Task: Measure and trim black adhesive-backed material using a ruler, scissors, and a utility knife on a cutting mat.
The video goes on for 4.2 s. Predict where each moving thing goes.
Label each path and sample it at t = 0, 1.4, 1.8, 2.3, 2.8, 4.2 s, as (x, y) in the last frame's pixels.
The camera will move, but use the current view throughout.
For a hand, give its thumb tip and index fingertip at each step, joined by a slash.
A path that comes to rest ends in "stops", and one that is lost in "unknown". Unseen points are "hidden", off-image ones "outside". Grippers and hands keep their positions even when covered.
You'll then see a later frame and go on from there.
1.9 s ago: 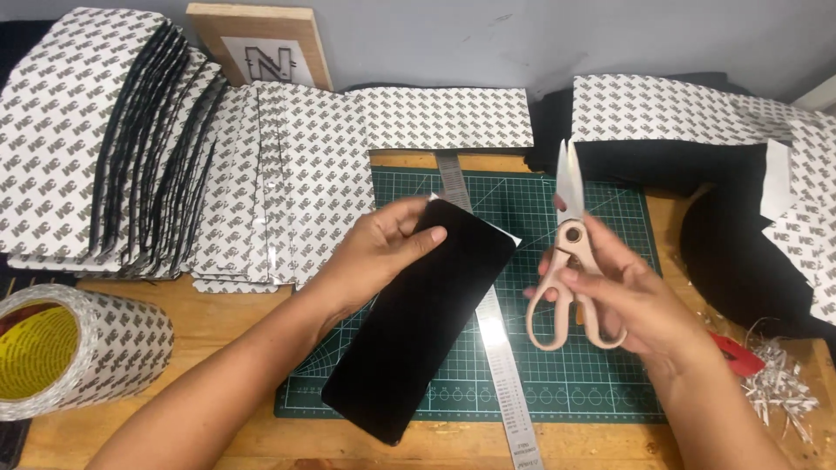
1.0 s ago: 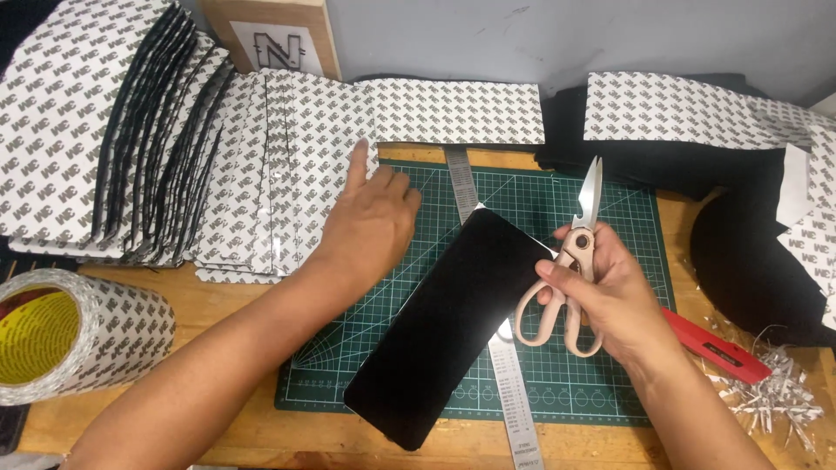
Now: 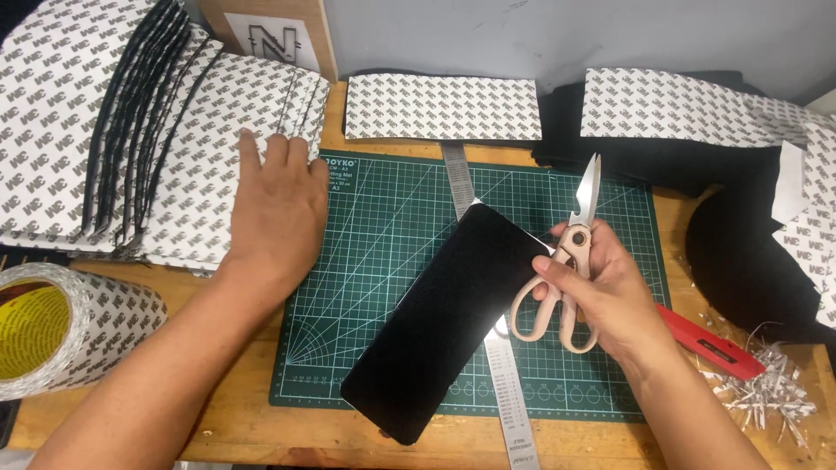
black adhesive-backed piece with rounded corners: (444, 321) (444, 322) (442, 322) (442, 317) (438, 322) (405, 317)
pale pink scissors: (572, 251) (571, 252) (569, 251) (571, 250) (565, 251) (537, 231)
tall stack of curved 3M-backed sheets: (94, 120) (94, 120) (84, 123) (73, 117) (99, 119) (99, 119)
left hand: (309, 207)/(305, 179) (281, 131)/(275, 115) (243, 105)/(197, 79) (223, 94)/(193, 78) (314, 131)/(293, 101) (414, 218)/(418, 225)
right hand: (536, 263)/(553, 233) (536, 264)/(553, 237) (536, 265)/(551, 237) (537, 264)/(554, 237) (531, 265)/(548, 238) (543, 295)/(517, 213)

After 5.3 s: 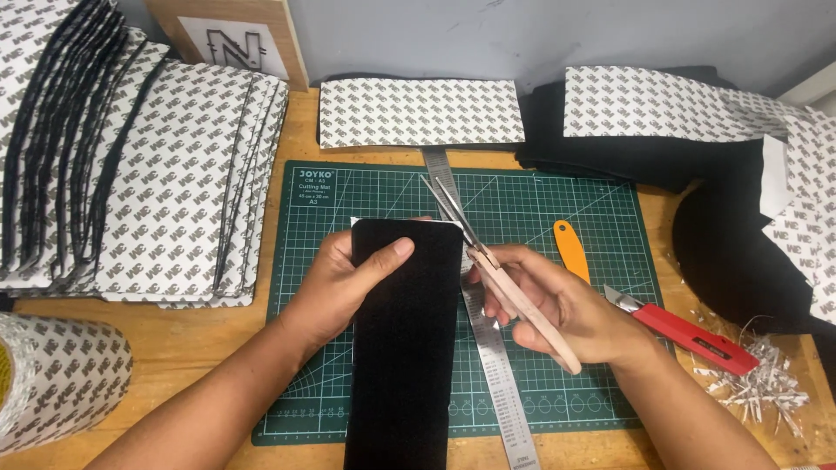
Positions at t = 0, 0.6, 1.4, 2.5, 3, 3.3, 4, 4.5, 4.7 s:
black adhesive-backed piece with rounded corners: (404, 350) (404, 350) (404, 350) (395, 351) (390, 351) stops
pale pink scissors: (495, 270) (491, 268) (490, 267) (506, 277) (510, 283) (511, 287) stops
left hand: (410, 247)/(429, 229) (412, 248)/(430, 230) (412, 248)/(430, 234) (420, 260)/(431, 259) (423, 266)/(412, 287) (423, 267)/(428, 277) stops
right hand: (517, 339)/(478, 259) (512, 338)/(479, 254) (509, 334)/(481, 254) (532, 341)/(493, 262) (538, 342)/(496, 267) (542, 348)/(496, 274) (539, 343)/(493, 276) (544, 353)/(495, 286) (540, 354)/(491, 287)

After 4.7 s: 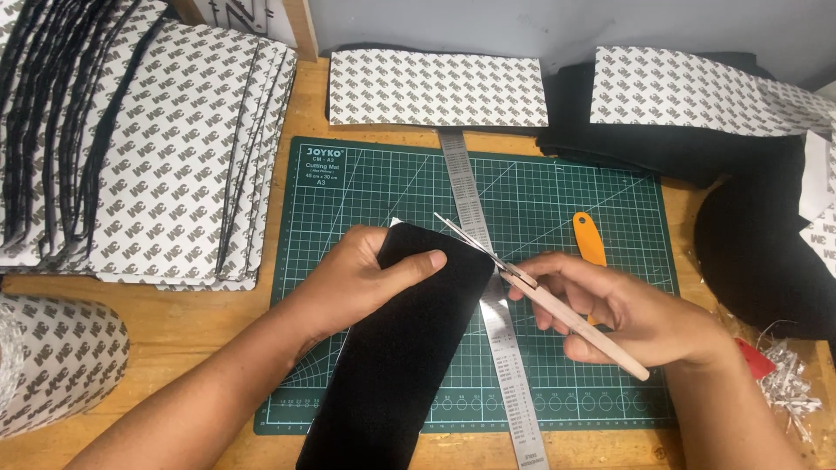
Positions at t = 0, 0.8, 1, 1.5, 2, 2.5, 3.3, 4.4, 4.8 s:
pale pink scissors: (530, 287) (526, 283) (530, 282) (540, 291) (527, 284) (524, 280) (526, 281) (526, 284) (535, 255)
left hand: (441, 259)/(444, 274) (439, 257)/(440, 271) (440, 256)/(428, 278) (436, 251)/(428, 270) (439, 256)/(428, 276) (439, 256)/(439, 269) (440, 258)/(447, 266) (440, 263)/(445, 277) (437, 255)/(435, 203)
right hand: (566, 357)/(510, 281) (551, 348)/(507, 272) (561, 349)/(511, 275) (578, 359)/(514, 289) (556, 353)/(506, 275) (544, 347)/(503, 271) (551, 347)/(510, 274) (551, 337)/(513, 278) (539, 312)/(522, 232)

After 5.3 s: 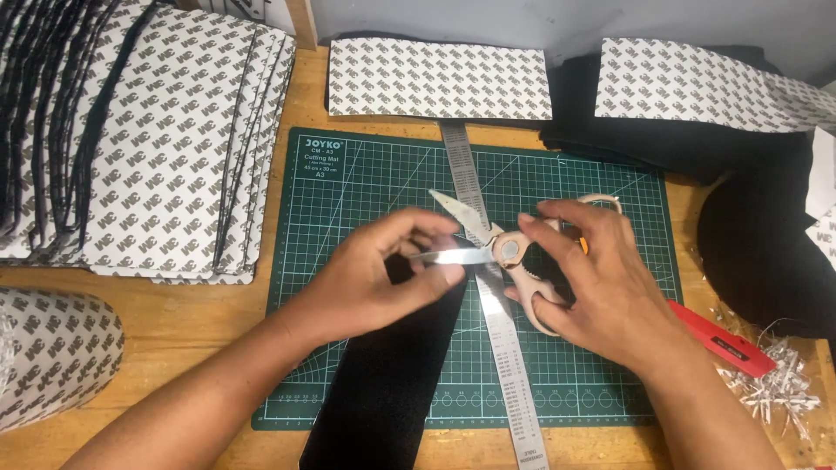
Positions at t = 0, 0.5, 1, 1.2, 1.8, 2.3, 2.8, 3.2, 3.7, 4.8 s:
pale pink scissors: (520, 252) (501, 265) (520, 244) (550, 216) (544, 223) (541, 231) stops
tiny white backing paper sliver: hidden hidden hidden hidden (421, 226) (460, 273) (477, 298) (494, 307) (488, 313) hidden
left hand: (452, 275)/(459, 237) (458, 275)/(453, 269) (423, 221)/(432, 218) (406, 208)/(421, 193) (436, 242)/(440, 223) (464, 293)/(471, 261) (476, 302)/(476, 274) (497, 312)/(488, 264) (493, 316)/(480, 260) (488, 320)/(488, 270)
right hand: (513, 290)/(527, 222) (511, 288)/(505, 241) (521, 284)/(531, 213) (533, 268)/(557, 190) (538, 270)/(553, 218) (534, 276)/(533, 256) (474, 310)/(480, 296) (498, 297)/(496, 300) (496, 318)/(484, 308) (496, 331)/(491, 332)

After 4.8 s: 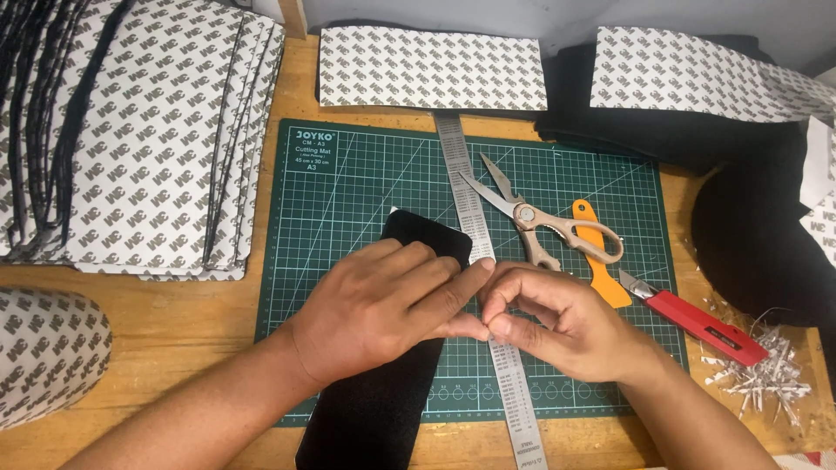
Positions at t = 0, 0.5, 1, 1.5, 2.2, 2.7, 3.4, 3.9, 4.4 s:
left hand: (484, 314)/(484, 263) (484, 316)/(473, 256) (483, 310)/(475, 259) (490, 317)/(481, 259) (483, 304)/(473, 246) (479, 280)/(479, 245) (467, 268)/(465, 242) (400, 207)/(392, 217) (428, 256)/(369, 224)
right hand: (492, 324)/(487, 325) (490, 325)/(483, 307) (483, 317)/(484, 306) (498, 302)/(494, 313) (644, 292)/(642, 293) (783, 360)/(780, 353) (777, 368)/(773, 355) (800, 372)/(787, 351) unknown

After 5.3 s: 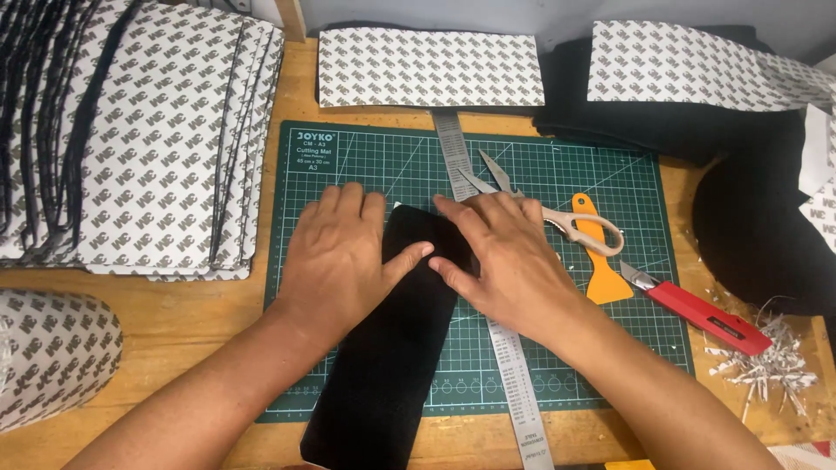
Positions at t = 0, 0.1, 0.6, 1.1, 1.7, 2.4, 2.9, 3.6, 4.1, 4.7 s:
black adhesive-backed piece with rounded corners: (387, 337) (386, 337) (433, 296) (382, 319) (364, 310) (355, 310) (349, 310) stops
pale pink scissors: (534, 215) (534, 215) (534, 215) (534, 215) (537, 219) (560, 254) (541, 256) (517, 291) stops
left hand: (429, 244)/(375, 220) (428, 241)/(375, 218) (435, 230)/(417, 187) (460, 277)/(456, 254) (454, 262)/(441, 253) (458, 262)/(435, 256) (454, 262)/(445, 250) (459, 264)/(437, 258) stops
right hand: (431, 262)/(435, 201) (437, 259)/(437, 197) (531, 230)/(525, 221) (526, 290)/(515, 280) (551, 268)/(557, 213) (575, 332)/(548, 249) (553, 316)/(518, 256) (544, 362)/(498, 291) (532, 357)/(493, 284) (526, 351)/(493, 281)

